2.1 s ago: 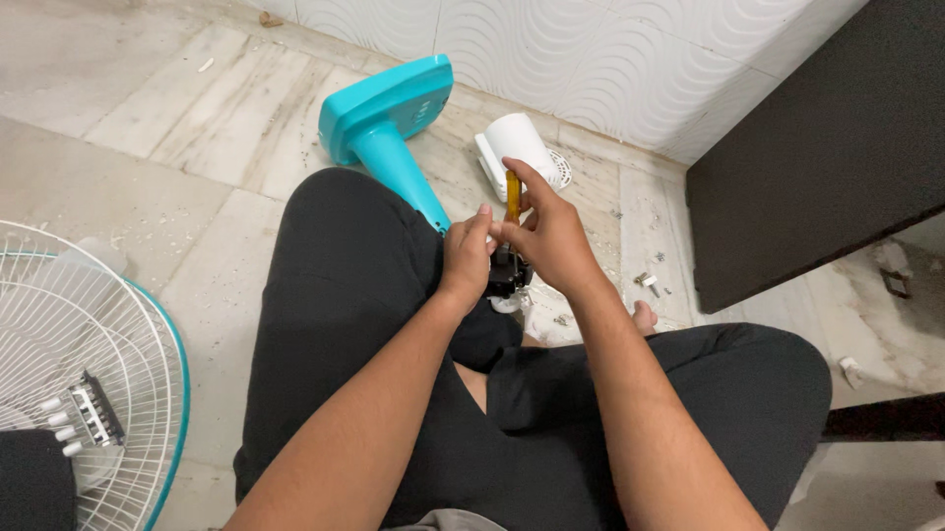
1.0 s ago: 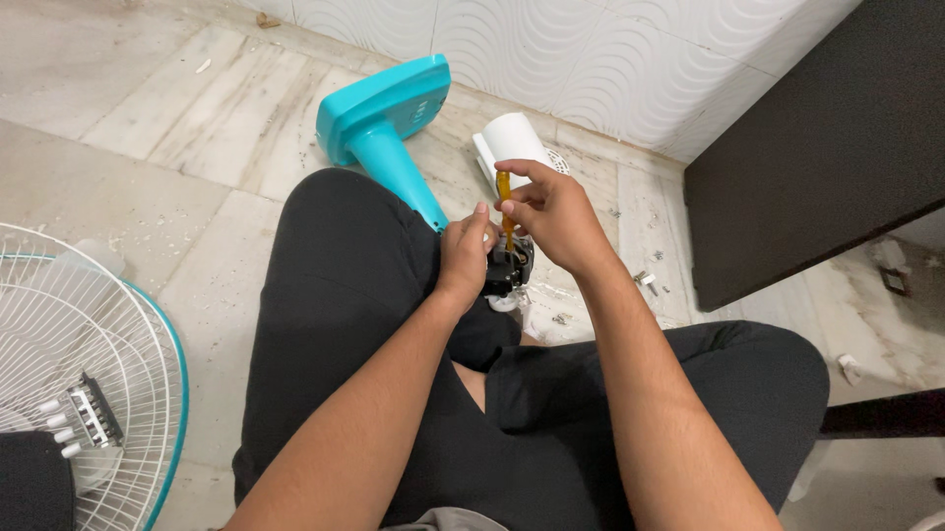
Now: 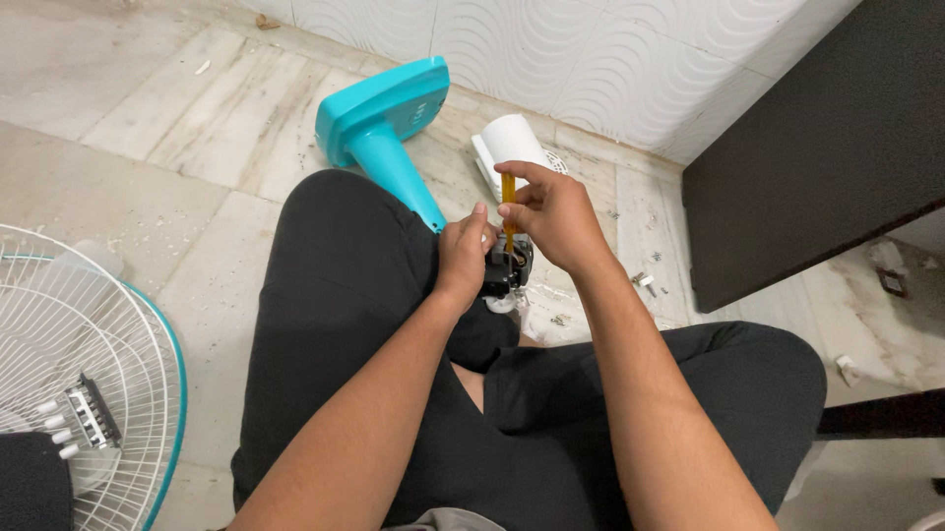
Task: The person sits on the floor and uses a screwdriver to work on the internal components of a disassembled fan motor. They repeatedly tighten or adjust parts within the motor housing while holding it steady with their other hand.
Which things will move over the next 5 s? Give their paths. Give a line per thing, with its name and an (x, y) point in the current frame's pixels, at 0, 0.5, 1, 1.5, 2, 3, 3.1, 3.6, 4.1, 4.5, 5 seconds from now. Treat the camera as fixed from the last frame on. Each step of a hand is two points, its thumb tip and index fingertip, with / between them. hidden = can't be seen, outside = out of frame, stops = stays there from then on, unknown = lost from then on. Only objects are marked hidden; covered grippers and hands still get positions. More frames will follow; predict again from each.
left hand: (478, 204)/(485, 248) (476, 205)/(491, 243) (470, 199)/(484, 245) (469, 200)/(489, 243) (471, 202)/(500, 223) (472, 200)/(487, 247) (473, 200)/(491, 243) (470, 199)/(486, 245) stops
right hand: (501, 212)/(497, 171) (486, 214)/(492, 173) (496, 209)/(492, 171) (499, 207)/(522, 175) (492, 210)/(481, 168) (497, 209)/(513, 168) (500, 213)/(506, 168) (503, 204)/(494, 172) (491, 209)/(490, 170) stops

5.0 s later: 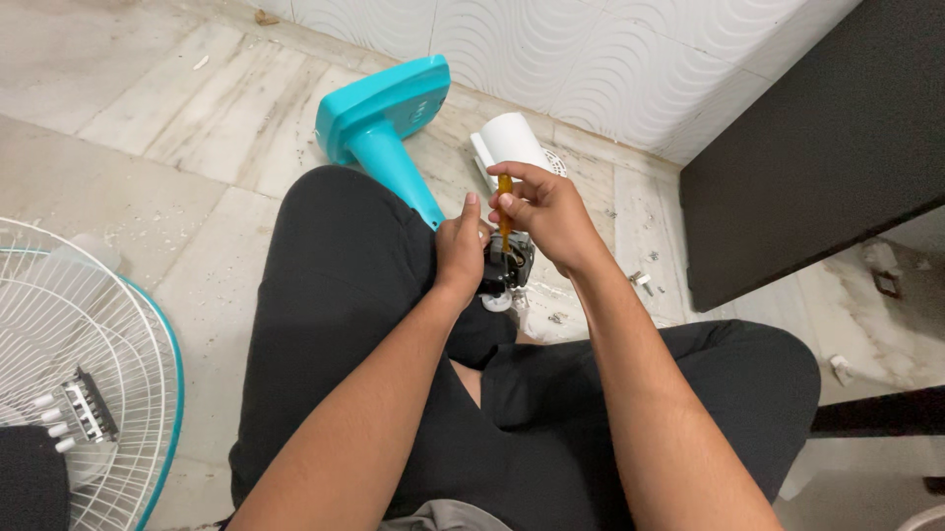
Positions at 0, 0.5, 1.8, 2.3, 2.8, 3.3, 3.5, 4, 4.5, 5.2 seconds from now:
yellow-handled screwdriver: (505, 220) (507, 221) (500, 222) (505, 196) (507, 222) (504, 222) (507, 223) (517, 218) (508, 223) (506, 222)
right hand: (499, 196)/(487, 174) (496, 205)/(501, 177) (497, 206)/(484, 174) (501, 201)/(504, 163) (512, 194)/(500, 176) (498, 197)/(494, 175) (497, 201)/(507, 180) (515, 193)/(500, 164) (503, 198)/(500, 182) (505, 200)/(489, 179)

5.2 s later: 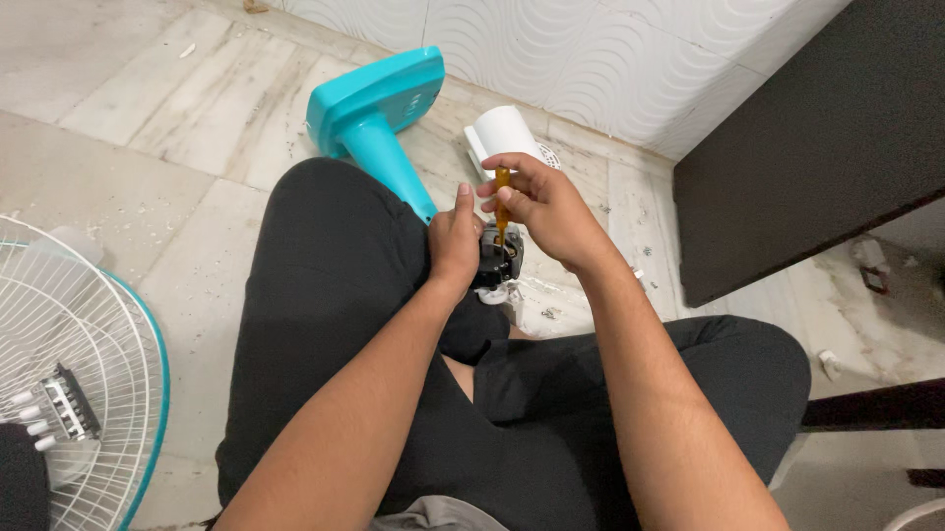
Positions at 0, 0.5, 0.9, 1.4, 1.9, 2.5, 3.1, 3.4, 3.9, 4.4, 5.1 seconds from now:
yellow-handled screwdriver: (502, 214) (504, 214) (506, 216) (499, 217) (510, 200) (585, 228) (549, 261) (555, 258) (569, 274) (529, 307) (521, 305)
left hand: (463, 186)/(476, 242) (460, 184)/(481, 237) (465, 186)/(476, 243) (460, 183)/(474, 240) (463, 184)/(476, 242) (467, 185)/(475, 239) (485, 194)/(485, 235) (490, 210)/(483, 223) (480, 225)/(480, 218) (483, 227)/(490, 213) (485, 221)/(491, 213)
right hand: (501, 191)/(485, 170) (497, 193)/(500, 168) (503, 196)/(491, 161) (494, 200)/(490, 168) (501, 201)/(502, 172) (592, 212)/(620, 179) (529, 265)/(530, 251) (540, 260)/(538, 247) (581, 252)/(599, 244) (526, 280)/(525, 264) (524, 282)/(522, 272)

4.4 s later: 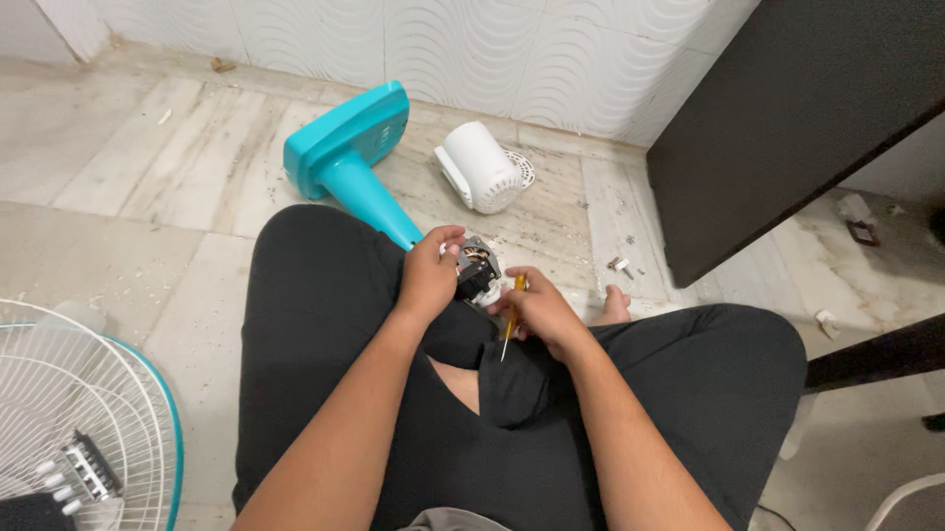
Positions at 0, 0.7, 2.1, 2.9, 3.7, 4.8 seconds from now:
yellow-handled screwdriver: (512, 316) (506, 315) (511, 304) (525, 295) (547, 250) (540, 251)
fan motor with black gearbox: (474, 270) (477, 268) (459, 251) (476, 265) stops
left hand: (457, 246)/(462, 231) (457, 241)/(463, 232) (509, 284)/(529, 235) (491, 305)/(473, 227) stops
right hand: (505, 291)/(504, 275) (505, 292)/(503, 282) (511, 281)/(507, 268) (521, 273)/(538, 258) (548, 236)/(560, 230) (542, 236)/(547, 221)

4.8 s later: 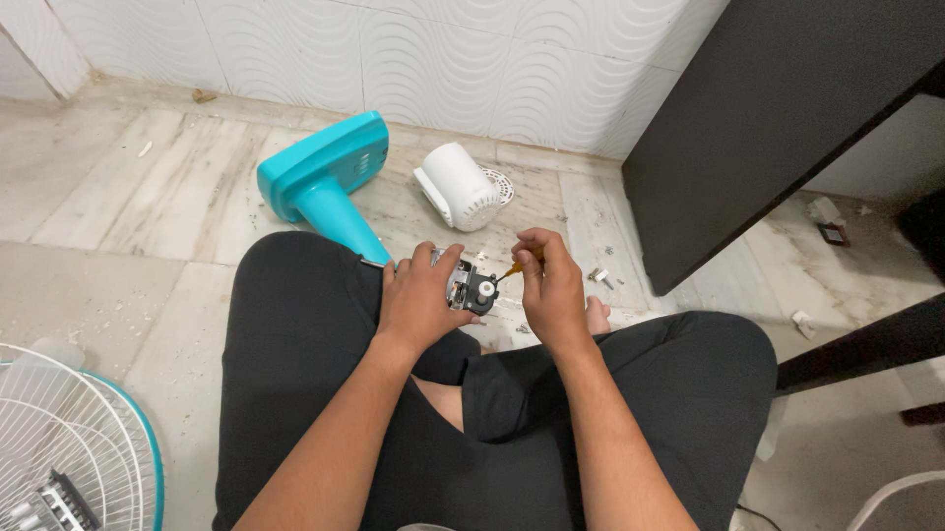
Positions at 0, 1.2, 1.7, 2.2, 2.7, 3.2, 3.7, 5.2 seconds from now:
right hand: (520, 252)/(524, 237) (504, 248)/(500, 226) (510, 247)/(510, 234) (505, 247)/(512, 223) (513, 255)/(513, 225) (526, 246)/(525, 230) (534, 244)/(533, 223) (522, 254)/(529, 233)

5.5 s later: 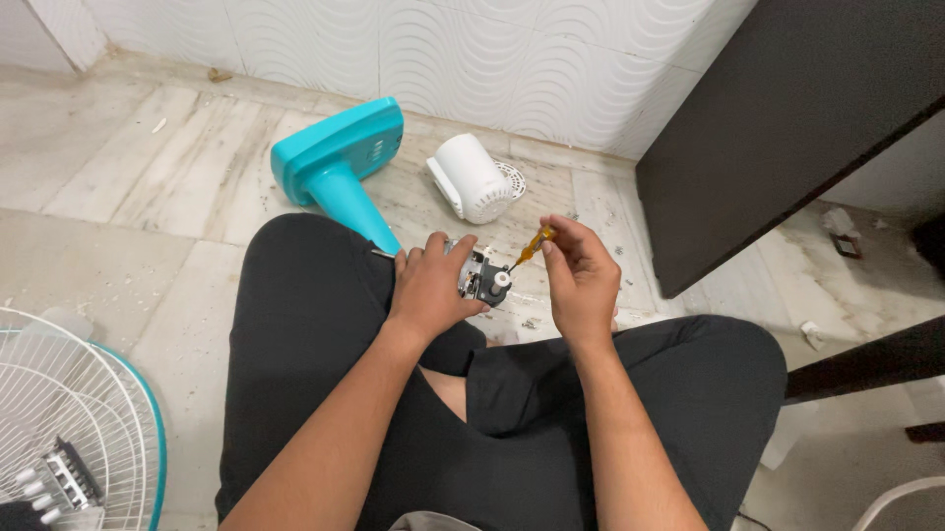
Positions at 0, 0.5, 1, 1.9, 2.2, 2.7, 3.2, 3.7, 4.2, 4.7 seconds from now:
yellow-handled screwdriver: (527, 252) (529, 251) (528, 255) (536, 266) (529, 266) (538, 279) (546, 275) (560, 263) (538, 260) (542, 260)
right hand: (546, 244)/(550, 220) (550, 242)/(550, 221) (538, 245)/(537, 216) (509, 274)/(528, 237) (506, 270)/(517, 237) (514, 299)/(530, 280) (531, 273)/(531, 278) (585, 229)/(563, 249) (521, 272)/(521, 250) (512, 270)/(521, 247)

